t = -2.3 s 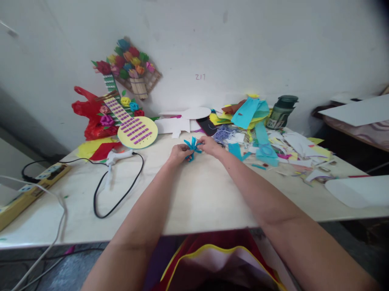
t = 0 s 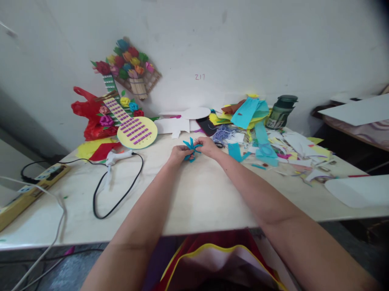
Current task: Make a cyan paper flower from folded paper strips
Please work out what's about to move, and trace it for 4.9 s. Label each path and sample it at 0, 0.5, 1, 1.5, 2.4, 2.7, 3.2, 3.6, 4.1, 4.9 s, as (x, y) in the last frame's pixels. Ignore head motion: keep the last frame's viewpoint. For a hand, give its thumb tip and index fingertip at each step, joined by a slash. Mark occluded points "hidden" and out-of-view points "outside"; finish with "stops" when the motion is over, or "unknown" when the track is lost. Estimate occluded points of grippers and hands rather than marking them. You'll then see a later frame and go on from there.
cyan paper flower: (192, 149) (191, 148) (190, 147) (188, 145) (185, 144) (190, 146) (191, 149) stops
left hand: (195, 151)/(193, 152) (196, 149)/(192, 151) (195, 148)/(191, 151) (193, 147)/(190, 147) (186, 147)/(185, 146) (189, 149)/(189, 147) (190, 150)/(191, 150) (191, 151)/(192, 150) (195, 149)/(192, 152) (195, 153)/(192, 154)
right hand: (197, 149)/(193, 147) (198, 147)/(194, 147) (196, 146)/(193, 147) (195, 146)/(189, 141) (193, 144)/(189, 137) (195, 144)/(193, 137) (195, 148)/(192, 148) (196, 149)/(192, 148) (195, 148)/(193, 148) (196, 150)/(194, 150)

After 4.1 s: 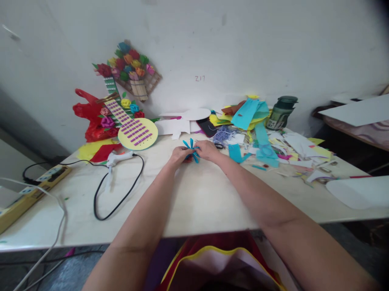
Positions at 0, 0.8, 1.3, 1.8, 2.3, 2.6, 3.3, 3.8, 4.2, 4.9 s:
left hand: (195, 150)/(192, 153) (196, 154)/(193, 155) (191, 156)/(192, 158) (188, 158)/(191, 157) (194, 154)/(191, 159) (194, 153)/(191, 158) (193, 153)/(190, 156) (189, 145)/(192, 151) (190, 149)/(190, 152) (191, 148)/(190, 151)

